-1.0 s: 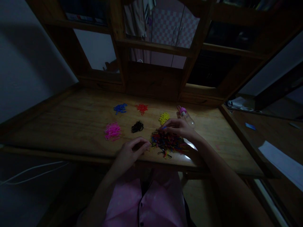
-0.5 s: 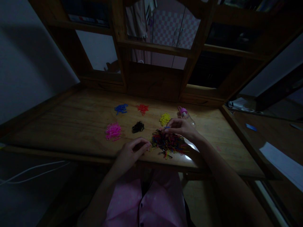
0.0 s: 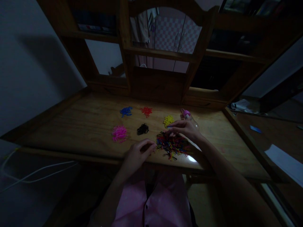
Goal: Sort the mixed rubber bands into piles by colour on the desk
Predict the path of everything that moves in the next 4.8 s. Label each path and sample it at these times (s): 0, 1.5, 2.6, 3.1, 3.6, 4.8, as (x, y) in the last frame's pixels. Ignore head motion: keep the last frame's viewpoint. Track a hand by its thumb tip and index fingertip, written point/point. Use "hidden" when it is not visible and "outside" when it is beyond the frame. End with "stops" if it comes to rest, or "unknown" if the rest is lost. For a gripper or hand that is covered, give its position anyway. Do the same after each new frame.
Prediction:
left hand: (155, 145)/(156, 148) (156, 150)/(153, 151) (154, 151)/(155, 151) (153, 152)/(154, 152) (154, 149)/(155, 148) (154, 146)/(156, 148)
right hand: (171, 129)/(168, 127) (191, 152)/(186, 146) (166, 157)/(158, 149) (169, 153)/(163, 144) (162, 151)/(155, 148) (195, 151)/(192, 147)

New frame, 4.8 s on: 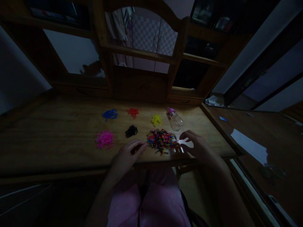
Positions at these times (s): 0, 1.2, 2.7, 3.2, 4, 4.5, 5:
yellow rubber band: hidden hidden (162, 143) (158, 119) hidden hidden hidden
red rubber band: hidden hidden hidden hidden (173, 126) (137, 113) hidden
left hand: (146, 145)/(147, 148) (147, 147)/(148, 149) (151, 153)/(151, 153) (151, 136)/(150, 136) (157, 121)/(160, 122) (141, 147)/(145, 146) (149, 137)/(151, 129)
right hand: (183, 143)/(180, 140) (169, 153)/(165, 154) (166, 141)/(166, 139) (159, 116)/(159, 116) (178, 126)/(173, 125) (139, 112)/(139, 112) (170, 124)/(166, 125)

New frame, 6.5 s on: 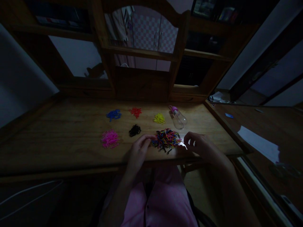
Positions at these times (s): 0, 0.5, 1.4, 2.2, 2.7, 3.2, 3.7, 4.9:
red rubber band: hidden (179, 142) (141, 112) hidden hidden hidden hidden hidden
right hand: (186, 145)/(184, 144) (184, 148)/(182, 149) (144, 112)/(142, 111) (161, 136)/(159, 134) (164, 130)/(164, 130) (159, 128)/(158, 127) (160, 128)/(159, 128) (149, 121)/(148, 121)

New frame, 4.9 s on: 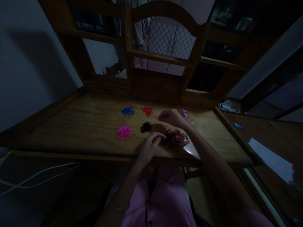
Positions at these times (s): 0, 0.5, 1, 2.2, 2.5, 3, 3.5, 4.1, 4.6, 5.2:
left hand: (160, 138)/(166, 138) (161, 138)/(167, 138) (159, 136)/(162, 133) (159, 136)/(164, 133) stops
right hand: (161, 120)/(159, 120) (168, 128)/(167, 127) (132, 126)/(132, 126) (171, 129)/(169, 129) (168, 132)/(165, 132) (168, 134)/(165, 133) (168, 133)/(166, 131) (169, 134)/(167, 133) (171, 131)/(170, 130) (172, 134)/(171, 134)

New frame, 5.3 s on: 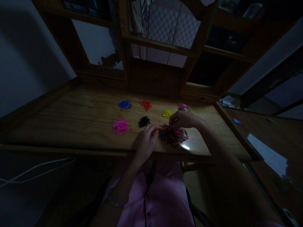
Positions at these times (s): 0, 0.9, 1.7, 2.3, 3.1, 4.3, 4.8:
right hand: (171, 128)/(171, 127) (169, 124)/(166, 125) (170, 129)/(166, 125) (158, 122)/(157, 121) (181, 146)/(177, 146) (173, 143)/(167, 142) (175, 136)/(172, 135)

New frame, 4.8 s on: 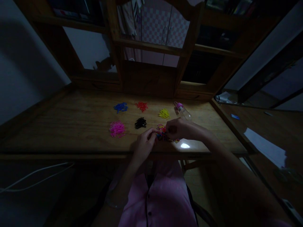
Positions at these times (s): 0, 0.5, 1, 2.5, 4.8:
black rubber band: (166, 131) (142, 121) (148, 124) stops
right hand: (171, 135)/(168, 135) (146, 122)/(144, 121) (171, 117)/(169, 118) (191, 124)/(188, 127) (188, 126)/(185, 129)

